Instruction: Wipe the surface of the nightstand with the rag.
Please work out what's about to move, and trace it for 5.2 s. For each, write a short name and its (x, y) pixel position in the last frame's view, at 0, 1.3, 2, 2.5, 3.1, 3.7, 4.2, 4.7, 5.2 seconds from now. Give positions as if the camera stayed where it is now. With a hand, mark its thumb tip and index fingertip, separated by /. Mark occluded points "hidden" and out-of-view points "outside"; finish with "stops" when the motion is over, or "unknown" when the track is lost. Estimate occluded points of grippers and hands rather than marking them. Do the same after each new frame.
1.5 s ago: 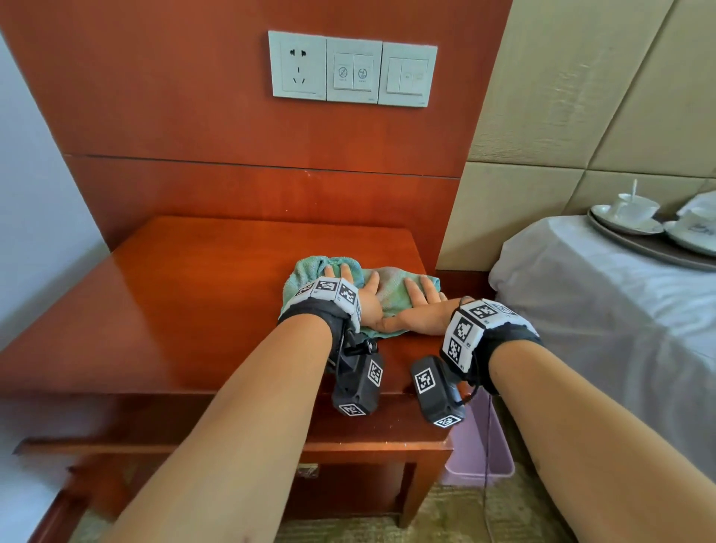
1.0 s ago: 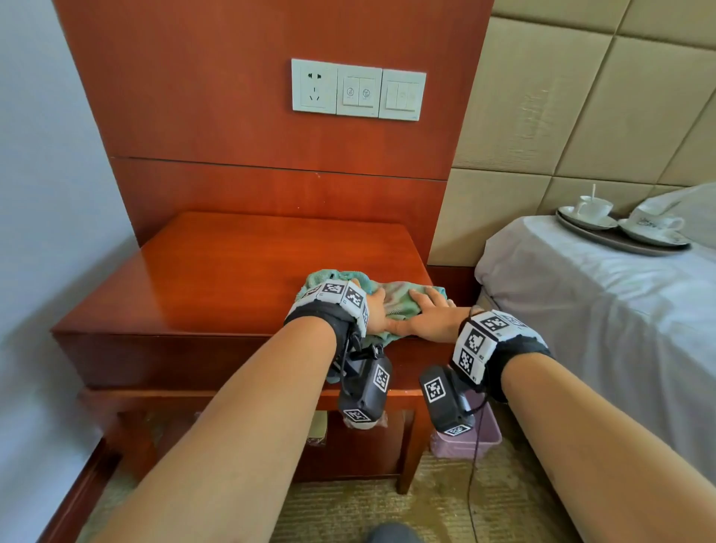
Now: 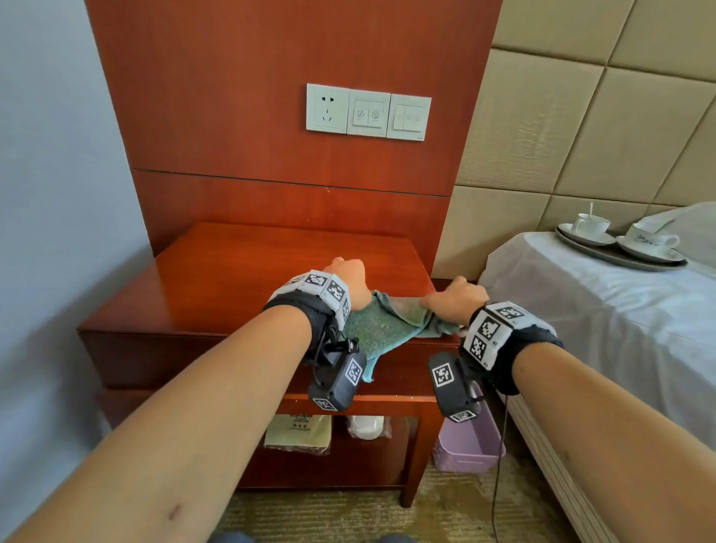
green cleaning rag: (392, 322) (185, 310) (194, 266) (224, 236) (225, 229) (230, 220) (216, 236) (171, 318) (208, 336)
left hand: (363, 295)/(355, 295) (169, 340)/(172, 288) (189, 286)/(182, 255) (217, 251)/(214, 229) (208, 251)/(204, 245) (222, 232)/(225, 220) (201, 254)/(206, 237) (160, 319)/(154, 305) (196, 339)/(185, 315)
right hand: (427, 297)/(455, 293) (150, 323)/(181, 296) (164, 269)/(189, 268) (205, 239)/(222, 237) (215, 246)/(226, 236) (226, 230)/(239, 223) (210, 247)/(225, 243) (168, 310)/(185, 305) (194, 332)/(213, 318)

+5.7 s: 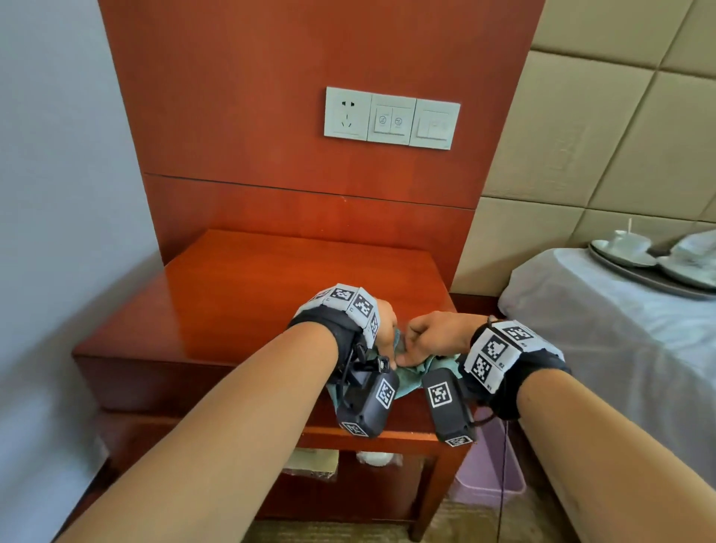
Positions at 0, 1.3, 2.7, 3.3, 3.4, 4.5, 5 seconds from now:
green cleaning rag: (403, 372) (407, 266) (247, 239) (287, 282) (309, 290) (395, 360) (165, 347)
left hand: (396, 362)/(381, 344) (410, 258)/(401, 253) (235, 237)/(244, 228) (271, 277)/(276, 278) (296, 285)/(300, 284) unknown
right hand: (395, 365)/(410, 352) (408, 257)/(415, 254) (257, 241)/(256, 241) (296, 285)/(302, 286) (323, 294)/(325, 290) (396, 372)/(402, 359) (162, 355)/(181, 339)

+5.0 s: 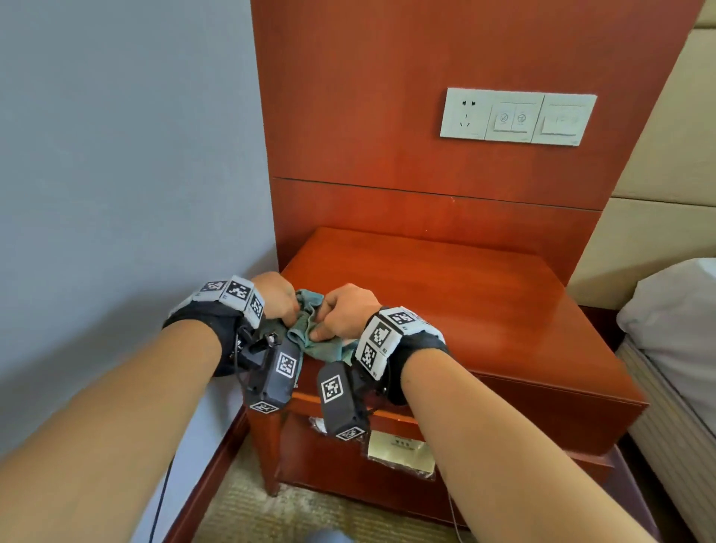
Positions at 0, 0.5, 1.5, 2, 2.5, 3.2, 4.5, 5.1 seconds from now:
green cleaning rag: (307, 330) (289, 297) (545, 307) (526, 266) (452, 249) (328, 242) (538, 335) (426, 347)
left hand: (292, 323)/(294, 317) (272, 278)/(272, 282) (523, 290)/(522, 292) (516, 263)/(513, 258) (442, 244)/(440, 237) (315, 240)/(316, 235) (524, 328)/(505, 320) (403, 335)/(398, 328)
right hand: (308, 337)/(319, 324) (292, 294)/(298, 287) (551, 308)/(560, 305) (539, 266)/(542, 266) (477, 245)/(472, 243) (344, 244)/(339, 239) (559, 350)/(575, 343) (441, 362)/(452, 353)

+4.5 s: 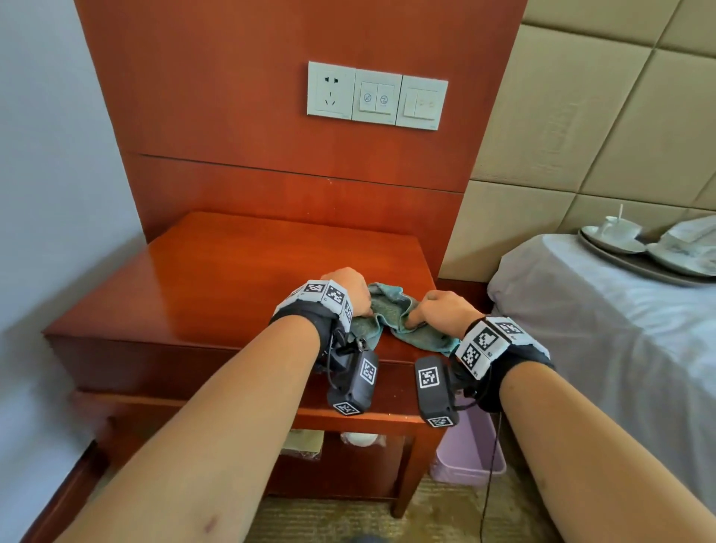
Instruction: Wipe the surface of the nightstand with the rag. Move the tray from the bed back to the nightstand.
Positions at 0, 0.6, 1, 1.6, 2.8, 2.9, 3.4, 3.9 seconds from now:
green cleaning rag: (388, 313) (271, 335) (135, 321) (320, 299) (598, 234) (608, 236) (592, 262) (586, 256)
left hand: (374, 307)/(363, 301) (248, 324)/(249, 317) (107, 311)/(112, 312) (300, 291)/(298, 291) (634, 214)/(599, 205) (636, 225)/(621, 212) (614, 228)/(602, 242) (607, 248)/(594, 252)
right hand: (403, 327)/(418, 318) (279, 350)/(296, 339) (137, 328)/(160, 310) (334, 306)/(346, 299) (614, 241)/(610, 229) (625, 240)/(618, 229) (710, 283)/(710, 287) (693, 281)/(683, 286)

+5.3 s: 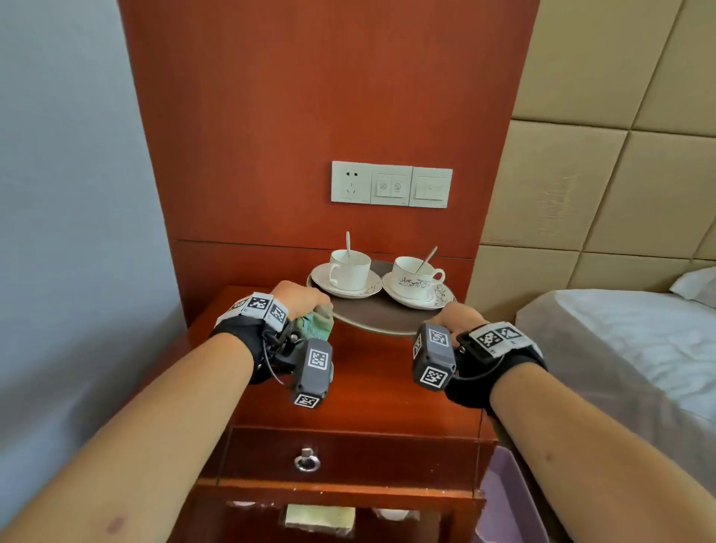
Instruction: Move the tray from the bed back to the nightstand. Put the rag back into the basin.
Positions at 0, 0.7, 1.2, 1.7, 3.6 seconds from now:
green cleaning rag: (315, 325) (172, 360) (181, 352) (190, 349) (550, 443)
round brown tray with two teacups: (381, 300) (238, 319) (241, 314) (240, 318) hidden
left hand: (331, 309)/(314, 312) (192, 340)/(177, 349) (195, 334)/(179, 340) (195, 327)/(184, 333) (528, 402)/(524, 412)
right hand: (425, 332)/(434, 322) (284, 332)/(289, 330) (283, 335)/(284, 327) (288, 331)/(289, 329) (549, 417)/(549, 419)

